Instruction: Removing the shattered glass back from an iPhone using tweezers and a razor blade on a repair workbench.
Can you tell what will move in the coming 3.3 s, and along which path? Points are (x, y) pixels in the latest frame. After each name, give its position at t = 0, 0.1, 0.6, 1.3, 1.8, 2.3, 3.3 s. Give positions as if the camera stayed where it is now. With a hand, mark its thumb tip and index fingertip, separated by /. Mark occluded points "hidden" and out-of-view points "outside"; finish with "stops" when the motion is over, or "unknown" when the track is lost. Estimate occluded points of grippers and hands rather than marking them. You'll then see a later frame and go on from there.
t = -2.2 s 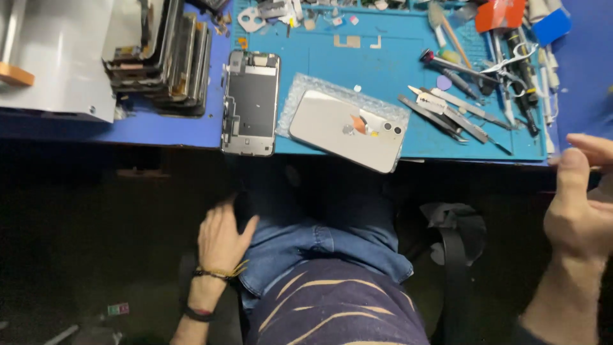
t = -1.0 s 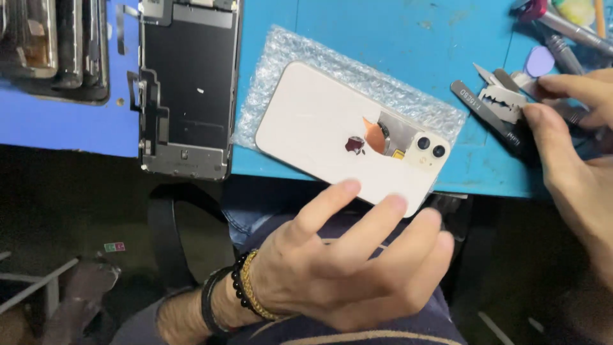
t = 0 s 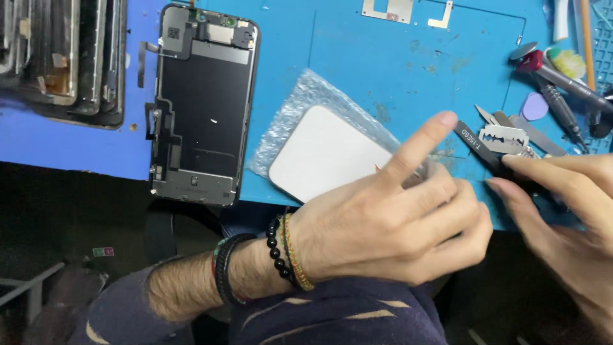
white iPhone with cracked back: (345, 163) (354, 167) (359, 166) (354, 157) (357, 158) (346, 133) (380, 142)
bubble wrap sheet: (335, 103) (353, 104) (356, 99) (363, 84) (414, 112) stops
black curved tweezers: (498, 163) (500, 161) (490, 156) (523, 141) (575, 141) (518, 169) (515, 197)
double-edge razor blade: (504, 140) (504, 140) (504, 140) (499, 103) (486, 88) (486, 88) hidden
left hand: (442, 218)/(450, 205) (443, 239)/(448, 224) (452, 252)/(486, 237) (430, 266)/(462, 242) (423, 268)/(438, 240) (379, 242)/(410, 200) (426, 238)/(361, 71)
right hand: (501, 185)/(520, 164) (500, 185)/(518, 163) (498, 170)/(522, 140) (544, 169)/(555, 134) (595, 161)/(548, 143) (503, 194)/(505, 172) (516, 218)/(501, 182)

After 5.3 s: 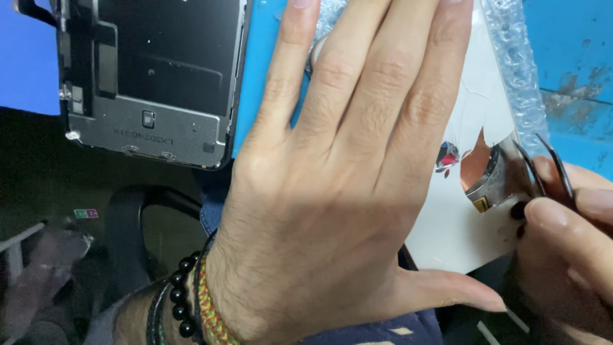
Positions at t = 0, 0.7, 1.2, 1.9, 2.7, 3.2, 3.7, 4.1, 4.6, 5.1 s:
white iPhone with cracked back: (465, 139) (456, 140) (456, 138) (455, 133) (450, 134) (451, 134) (448, 131) (447, 133) stops
black curved tweezers: (560, 196) (542, 200) (541, 193) (540, 189) (534, 187) stops
left hand: (512, 299)/outside (510, 296)/outside (497, 293)/outside (502, 295)/outside (496, 293)/outside (497, 298)/outside (496, 293)/outside (493, 293)/outside stops
right hand: (543, 257)/(551, 232) (515, 261)/(527, 221) (507, 244)/(531, 219) (516, 233)/(543, 219) (522, 245)/(541, 214) (528, 252)/(540, 210) (524, 246)/(538, 212) (526, 244)/(542, 212) (524, 241)/(542, 219) (519, 244)/(541, 213)

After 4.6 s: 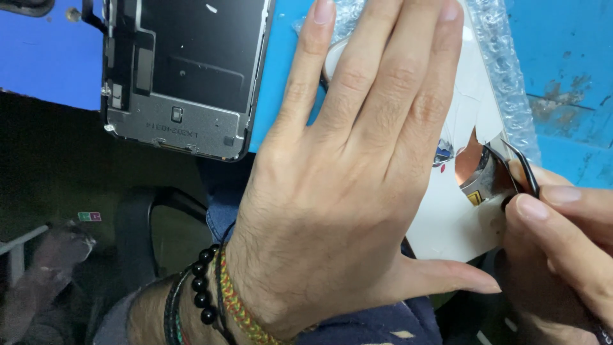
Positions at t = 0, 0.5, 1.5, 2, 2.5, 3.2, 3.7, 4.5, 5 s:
white iPhone with cracked back: (459, 134) (456, 136) (454, 149) (455, 146) (451, 144) (448, 142) (453, 143) (457, 162) (460, 162)
black curved tweezers: (534, 194) (535, 195) (556, 218) (539, 223) (536, 216) (529, 200) (558, 186) (526, 221) (535, 204)
left hand: (495, 283)/(440, 12) (493, 283)/(438, 11) (493, 307)/(430, 17) (501, 308)/(433, 18) (486, 303)/(433, 18) (490, 306)/(429, 22) (497, 311)/(432, 20) (493, 325)/(435, 32) (496, 329)/(440, 25)
right hand: (525, 245)/(543, 224) (520, 247)/(542, 217) (540, 214)/(559, 199) (519, 221)/(552, 229) (516, 224)/(542, 238) (516, 246)/(538, 217) (528, 238)/(547, 213) (509, 234)/(566, 247) (534, 217)/(560, 239)

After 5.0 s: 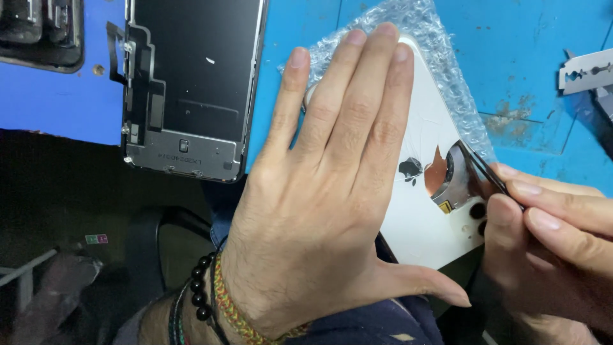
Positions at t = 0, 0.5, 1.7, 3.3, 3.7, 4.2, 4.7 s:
white iPhone with cracked back: (421, 161) (423, 159) (470, 206) (403, 137) (432, 121) (462, 161) (442, 181)
black curved tweezers: (508, 196) (518, 185) (587, 201) (575, 259) (516, 223) hidden hidden
left hand: (469, 306)/(391, 51) (468, 300)/(397, 47) (450, 317)/(447, 52) (375, 217)/(418, 113) (408, 215)/(446, 20) (404, 264)/(490, 22) (399, 277)/(477, 37)
right hand: (508, 208)/(532, 226) (524, 207)/(543, 215) (596, 190)/outside (568, 247)/(572, 253) (517, 220)/(521, 223) unknown

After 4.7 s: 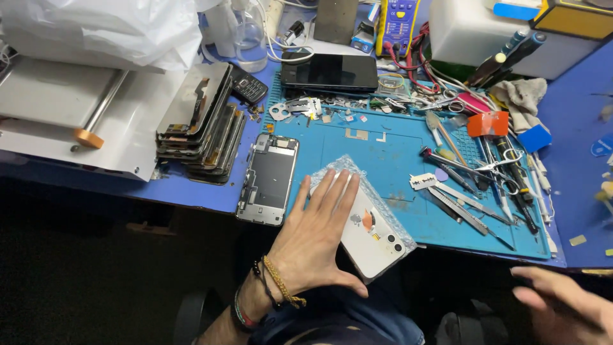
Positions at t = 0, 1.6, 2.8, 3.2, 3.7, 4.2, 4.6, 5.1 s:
white iPhone with cracked back: (363, 226) (366, 213) (364, 217) (356, 203) (353, 198) (353, 195) (350, 191) (349, 189)
bubble wrap sheet: (372, 194) (372, 194) (372, 194) (372, 194) (372, 194) (372, 194) (371, 182) (381, 183)
left hand: (366, 296)/(351, 176) (379, 283)/(342, 163) (378, 292)/(342, 167) (369, 274)/(338, 158) (367, 269)/(334, 159) (338, 198)/(343, 163) (351, 195)/(332, 157) (323, 194)/(331, 161)

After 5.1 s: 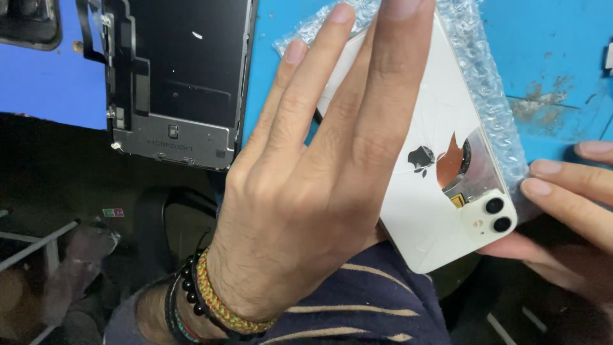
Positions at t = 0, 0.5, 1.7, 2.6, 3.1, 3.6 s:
white iPhone with cracked back: (426, 149) (419, 148) (458, 192) (485, 185) (510, 164) (529, 179)
bubble wrap sheet: (490, 91) (482, 94) (498, 134) (508, 105) (520, 99) (520, 99)
left hand: (343, 132)/(393, 44) (381, 128)/(417, 23) (380, 216)/(486, 76) (371, 225)/(435, 61) (444, 195)/(459, 38) (459, 248)/(452, 99)
right hand: (485, 243)/(544, 191) (490, 234)/(532, 194) (587, 211)/(562, 166) (588, 190)/(588, 151) unknown

